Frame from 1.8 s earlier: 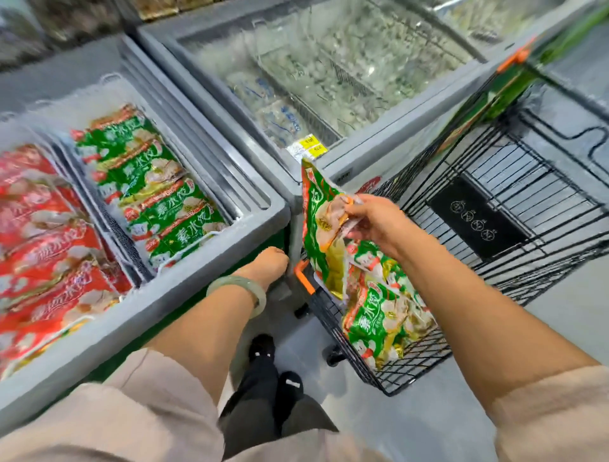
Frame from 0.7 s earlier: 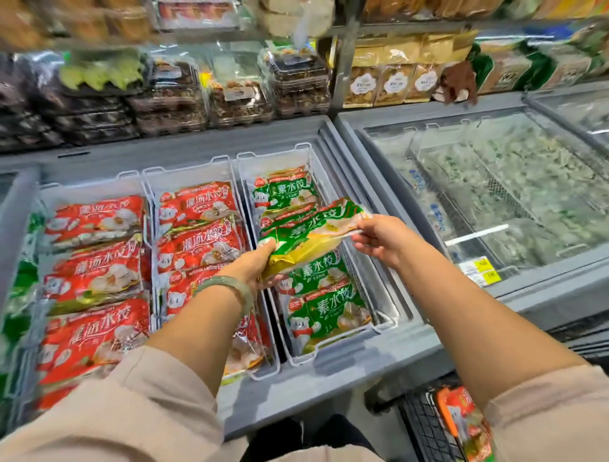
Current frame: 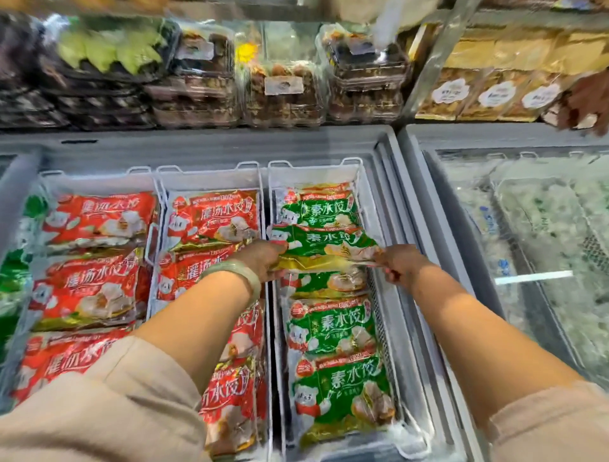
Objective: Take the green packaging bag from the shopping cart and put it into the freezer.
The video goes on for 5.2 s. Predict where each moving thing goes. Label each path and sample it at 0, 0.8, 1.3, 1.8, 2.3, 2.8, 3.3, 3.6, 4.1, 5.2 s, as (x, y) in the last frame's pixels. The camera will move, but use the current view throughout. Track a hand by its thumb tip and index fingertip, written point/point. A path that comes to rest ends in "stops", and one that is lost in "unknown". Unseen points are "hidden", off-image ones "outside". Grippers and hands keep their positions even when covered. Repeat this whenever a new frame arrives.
green dumpling bag: (322, 248) (319, 213) stops
left hand: (289, 245)/(291, 251) (283, 224)/(267, 221) (296, 211)/(301, 216) (312, 256)/(318, 263) (465, 459)/outside outside outside outside outside outside
right hand: (376, 260)/(378, 260) (367, 244)/(366, 238) (381, 236)/(376, 239) (424, 302)/(417, 299) outside outside outside outside outside outside

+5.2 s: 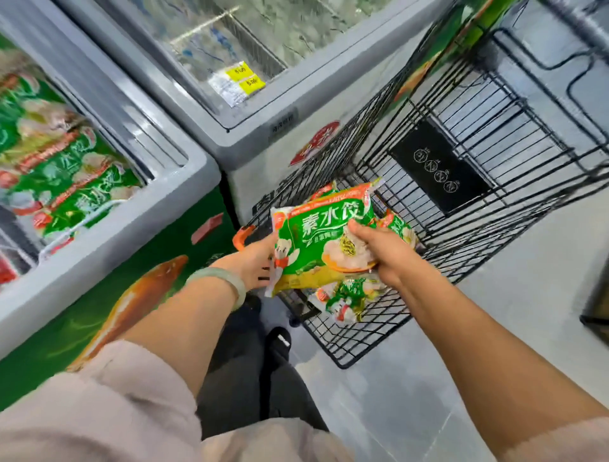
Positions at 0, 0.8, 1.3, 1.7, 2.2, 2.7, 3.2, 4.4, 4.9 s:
green dumpling bag: (324, 238) (96, 149) outside outside outside (13, 128) (7, 126) stops
left hand: (281, 231)/(292, 256) (11, 135)/(22, 163) outside outside outside outside outside (167, 135)/(163, 144) (313, 202)/(317, 204)
right hand: (345, 224)/(343, 234) (125, 116)/(110, 125) (12, 113)/outside (23, 129)/(4, 111) (29, 79)/(28, 85) (25, 97)/(24, 93) (15, 95)/(38, 88) (296, 257)/(285, 257) (376, 274)/(369, 272)

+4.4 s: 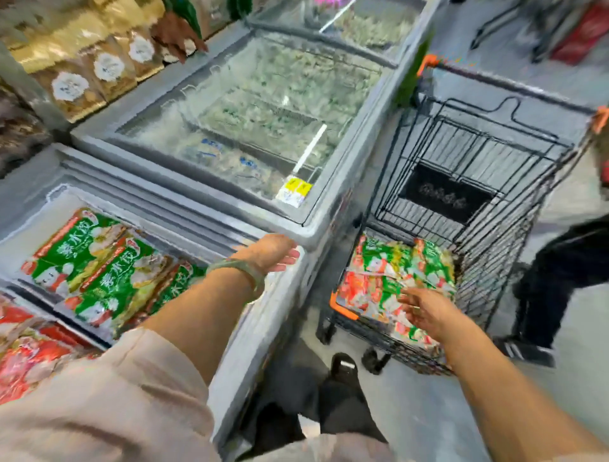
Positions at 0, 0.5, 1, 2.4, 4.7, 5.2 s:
green dumpling bag: (376, 257) (376, 257) (376, 257) (398, 257) (163, 305) (162, 300)
left hand: (294, 242)/(298, 249) (386, 251)/(393, 251) (385, 268)/(390, 271) (395, 259)/(399, 255) (104, 337)/(115, 328) (107, 323)/(117, 321)
right hand: (404, 292)/(399, 295) (453, 286)/(447, 287) (422, 289)/(419, 287) (451, 246)/(435, 253) (180, 273)/(180, 268) (186, 262)/(182, 265)

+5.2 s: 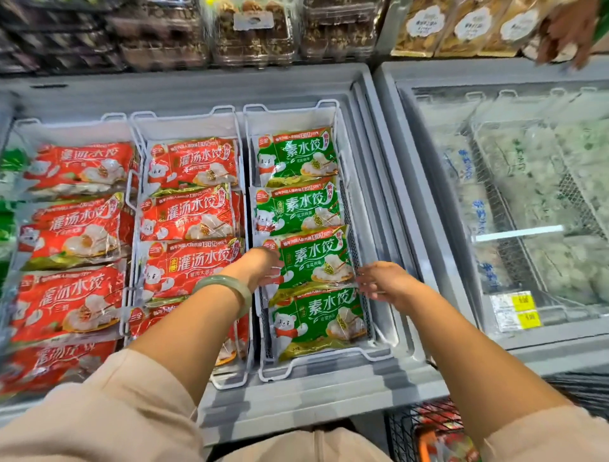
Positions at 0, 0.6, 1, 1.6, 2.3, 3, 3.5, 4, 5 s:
green dumpling bag: hidden outside outside outside outside outside outside outside (316, 292)
left hand: (275, 258)/(278, 258) (402, 353)/(409, 370) outside outside outside outside outside outside (262, 296)/(272, 306)
right hand: (364, 274)/(358, 273) outside outside outside outside outside outside outside (377, 284)/(385, 301)

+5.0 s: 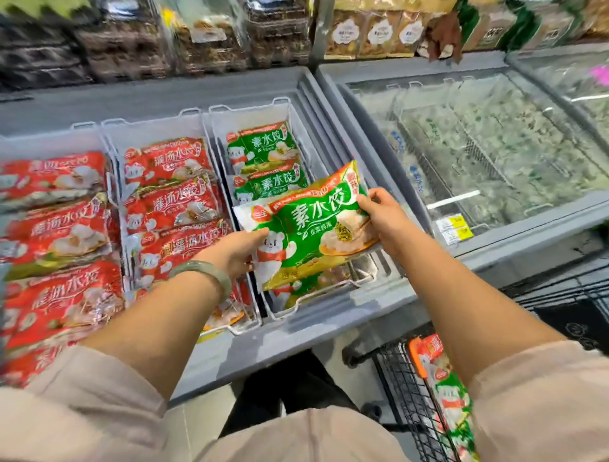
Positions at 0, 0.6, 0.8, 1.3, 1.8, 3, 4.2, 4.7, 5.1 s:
green dumpling bag: (309, 227) (305, 262) (306, 270) (309, 263) stops
green dumpling bag: (453, 389) (453, 389) (453, 389) (453, 389) (453, 389) (453, 389) (462, 379) (479, 368) (530, 388)
left hand: (269, 231)/(277, 242) (270, 262)/(274, 271) (266, 265)/(274, 268) (258, 254)/(265, 256) (335, 261)/(339, 262) (534, 383)/(535, 390) (461, 372)/(453, 378) (479, 362)/(469, 363) (526, 366)/(538, 376)
right hand: (355, 199)/(364, 205) (341, 241)/(341, 240) (340, 251)/(342, 255) (346, 254)/(341, 256) (420, 323)/(415, 322) outside/(603, 459) (468, 395)/(470, 382) (510, 401)/(499, 400) (573, 398)/(562, 402)

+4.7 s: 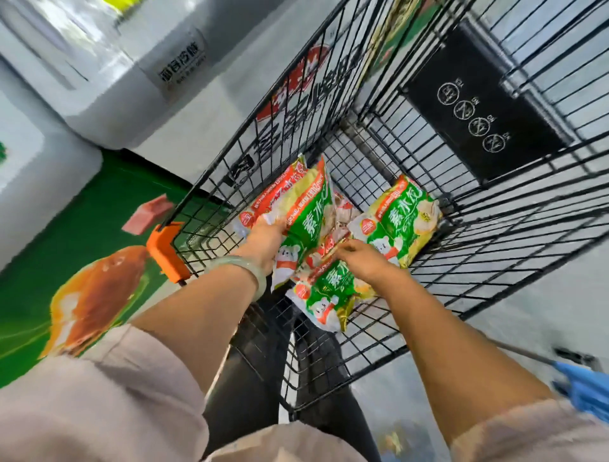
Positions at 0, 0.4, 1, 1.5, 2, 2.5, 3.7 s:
green dumpling bag: (304, 221) (279, 257) outside outside outside outside outside
left hand: (284, 218)/(283, 222) (248, 219)/(264, 228) outside outside outside outside outside
right hand: (340, 249)/(338, 250) (362, 228)/(356, 238) (162, 203)/(216, 232) outside outside outside outside

